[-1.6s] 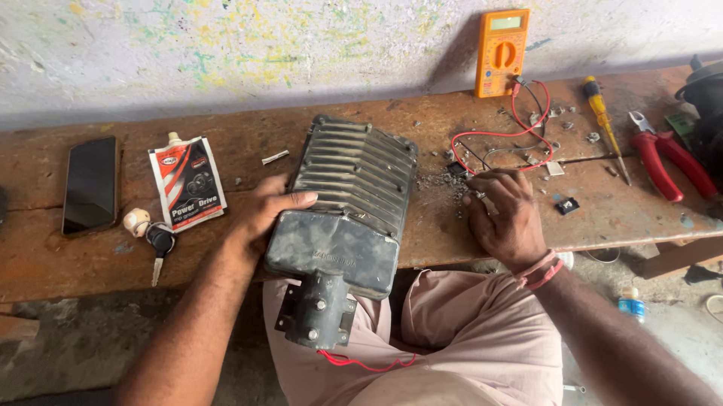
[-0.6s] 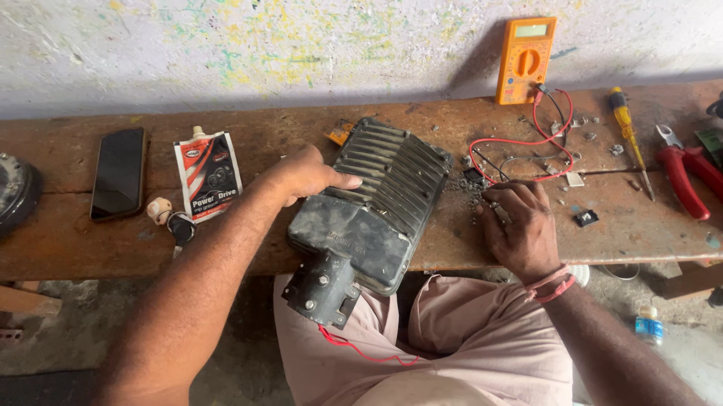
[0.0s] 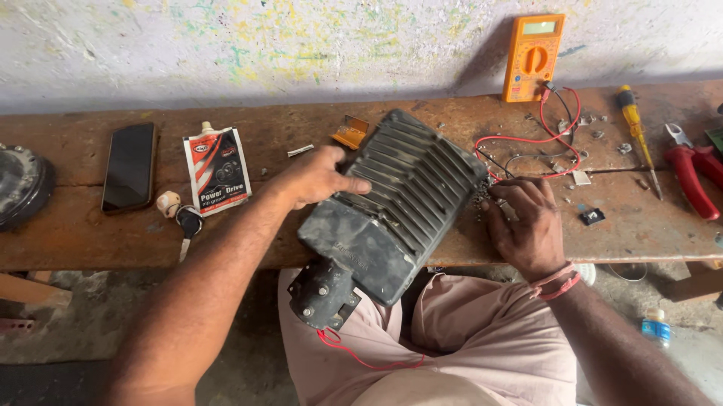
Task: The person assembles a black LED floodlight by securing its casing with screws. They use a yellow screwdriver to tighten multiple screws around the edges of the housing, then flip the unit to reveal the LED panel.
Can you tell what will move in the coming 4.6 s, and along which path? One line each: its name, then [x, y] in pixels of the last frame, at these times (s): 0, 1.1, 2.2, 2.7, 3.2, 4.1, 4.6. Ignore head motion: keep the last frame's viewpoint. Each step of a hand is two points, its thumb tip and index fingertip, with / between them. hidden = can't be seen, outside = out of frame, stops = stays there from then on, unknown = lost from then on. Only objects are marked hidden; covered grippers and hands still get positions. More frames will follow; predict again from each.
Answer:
black LED floodlight: [382, 214] [368, 214] [358, 204] [366, 206] [364, 203] stops
orange circuit board: [351, 133] [361, 100] [514, 158] [518, 154] [577, 130] hidden hidden
left hand: [365, 191]/[350, 181] [355, 183]/[345, 173] [343, 176]/[311, 162] [373, 182]/[349, 152] [403, 218]/[383, 175] stops
right hand: [489, 202]/[493, 189] [361, 120]/[368, 73] [501, 176]/[523, 140] [502, 175]/[528, 138] [553, 152]/[584, 121] [577, 159]/[584, 150] [628, 140]/[631, 142]

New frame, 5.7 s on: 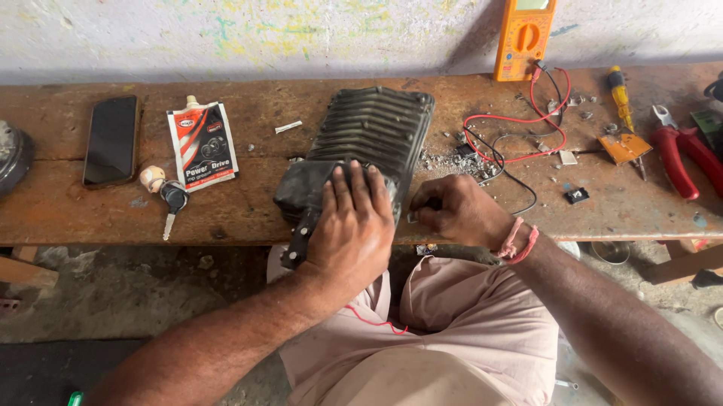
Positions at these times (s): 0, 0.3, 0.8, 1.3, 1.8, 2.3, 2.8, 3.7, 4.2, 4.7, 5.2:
yellow screwdriver: [625, 115] [625, 115] [625, 115] [625, 115] [625, 115] [625, 115] [625, 115] [625, 115] [625, 115] [625, 115] [630, 94]
left hand: [373, 215]/[365, 172] [395, 209]/[384, 167] [398, 208]/[388, 164] [396, 211]/[389, 164] [395, 211]/[388, 163] [396, 212]/[388, 165] [399, 211]/[391, 167] [399, 232]/[397, 171] [417, 215]/[415, 206] [409, 214]/[409, 203] [410, 188]/[423, 180]
right hand: [421, 217]/[415, 212] [429, 214]/[431, 206] [423, 205]/[420, 203] [421, 214]/[420, 203] [417, 212]/[425, 197] [417, 210]/[431, 195] [416, 210]/[420, 203] [417, 218]/[421, 205] [419, 217]/[428, 200] [562, 116]/[573, 109] [632, 103]/[652, 99]

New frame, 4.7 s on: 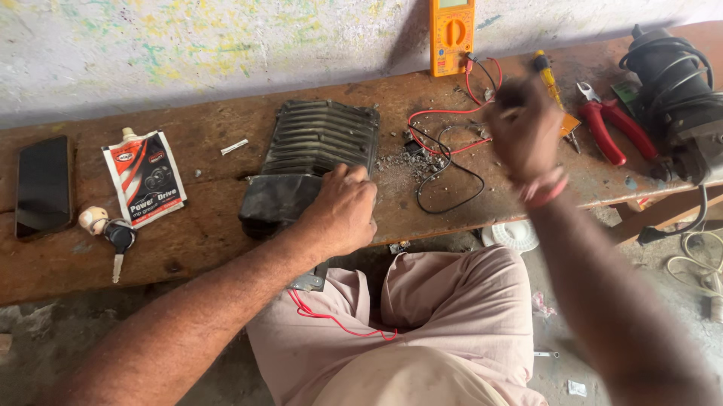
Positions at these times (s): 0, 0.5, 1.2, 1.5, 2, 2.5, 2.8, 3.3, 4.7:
yellow screwdriver: [551, 88] [556, 76] [472, 73] [399, 119] [377, 136] [382, 141] [378, 143] [390, 148] [374, 157]
left hand: [366, 217]/[364, 206] [361, 193]/[373, 183] [378, 178]/[384, 144] [385, 189]/[391, 176] [383, 198]/[383, 184] [385, 196]/[377, 187] [380, 189]/[388, 185] [380, 189]/[380, 189] [378, 200]/[373, 182]
right hand: [494, 105]/[502, 97] [560, 83]/[577, 78] [490, 97]/[482, 80] [392, 140]/[390, 111] [385, 171]/[366, 125] [379, 178]/[369, 139] [391, 144]/[392, 64] [372, 150]/[369, 83] [348, 163]/[353, 87]

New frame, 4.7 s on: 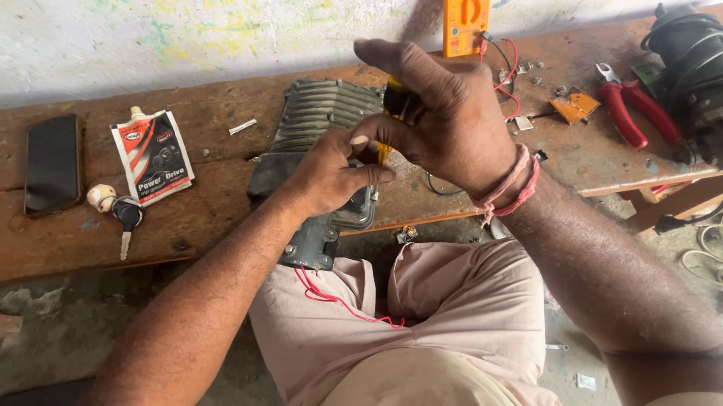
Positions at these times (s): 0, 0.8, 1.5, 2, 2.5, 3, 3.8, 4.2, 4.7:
left hand: [390, 178]/[385, 161] [397, 174]/[400, 171] [398, 178]/[387, 168] [398, 183]/[390, 172] [395, 180]/[386, 174] [393, 182]/[388, 175] [401, 177]/[391, 174] [398, 176]/[393, 174] [400, 181]/[392, 183]
right hand: [361, 134]/[369, 50] [394, 116]/[374, 59] [389, 121]/[368, 60] [387, 133]/[367, 72] [372, 131]/[366, 45] [380, 122]/[378, 68] [389, 111]/[368, 79] [386, 129]/[359, 76] [395, 124]/[369, 82]

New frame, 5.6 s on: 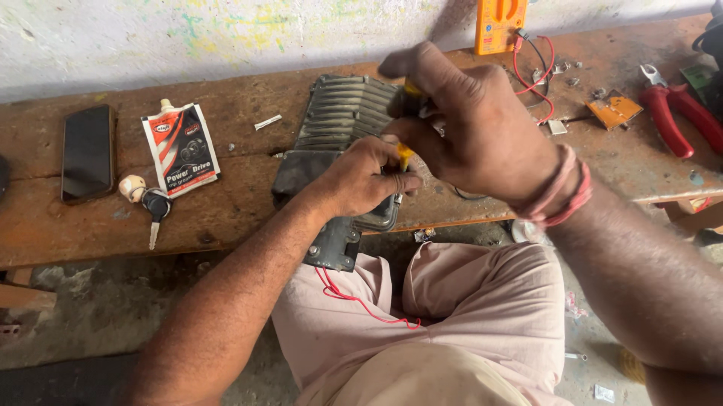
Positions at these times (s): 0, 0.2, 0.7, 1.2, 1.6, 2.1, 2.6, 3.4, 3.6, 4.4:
yellow screwdriver: [408, 130] [411, 130] [413, 129] [411, 135] [408, 134] [409, 128] [407, 126] [401, 108] [311, 54] [266, 125]
left hand: [421, 185]/[412, 189] [420, 185]/[411, 188] [420, 183]/[418, 170] [416, 185]/[409, 173] [414, 181]/[406, 176] [412, 177]/[401, 172] [411, 174]/[405, 169] [408, 170]/[403, 166] [335, 111]/[339, 111] [253, 167]/[252, 146]
right hand: [395, 128]/[391, 72] [390, 134]/[394, 66] [423, 122]/[390, 87] [413, 139]/[394, 89] [409, 134]/[399, 85] [406, 131]/[403, 82] [401, 123]/[403, 77] [409, 116]/[430, 9] [581, 39]/[602, 5] [524, 115]/[525, 111]

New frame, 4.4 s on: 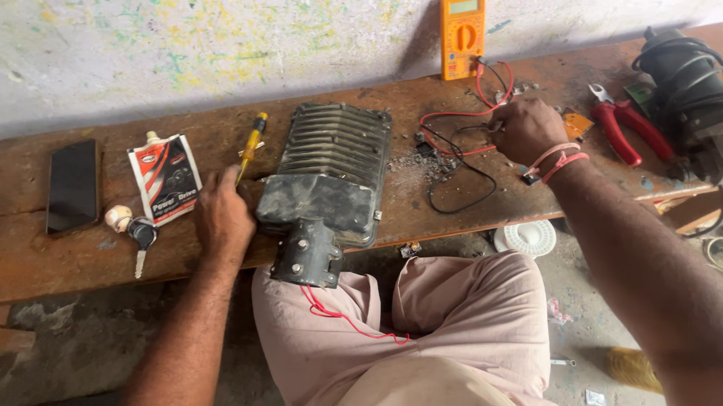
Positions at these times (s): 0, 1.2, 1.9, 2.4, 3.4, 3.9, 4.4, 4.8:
black LED floodlight: [325, 187] [325, 187] [330, 194] [336, 195] [343, 209] [348, 219] [349, 213] [351, 210]
yellow screwdriver: [251, 147] [235, 124] [235, 124] [235, 124] [235, 124] hidden hidden hidden
small metal clip: hidden [281, 143] [283, 114] [289, 108] [297, 111] [274, 102] [272, 112] [279, 117]
left hand: [239, 187]/[237, 167] [288, 143]/[287, 124] [278, 115]/[283, 111] [290, 108]/[291, 106] [297, 114]/[301, 113] [275, 105]/[278, 100] [276, 116]/[275, 115] [276, 124]/[274, 122]
right hand: [493, 131]/[494, 127] [348, 146]/[349, 130] [352, 130]/[366, 106] [365, 169]/[368, 167] [388, 238]/[364, 244] [382, 253]/[370, 244] [397, 257]/[371, 251] [397, 255]/[368, 250]

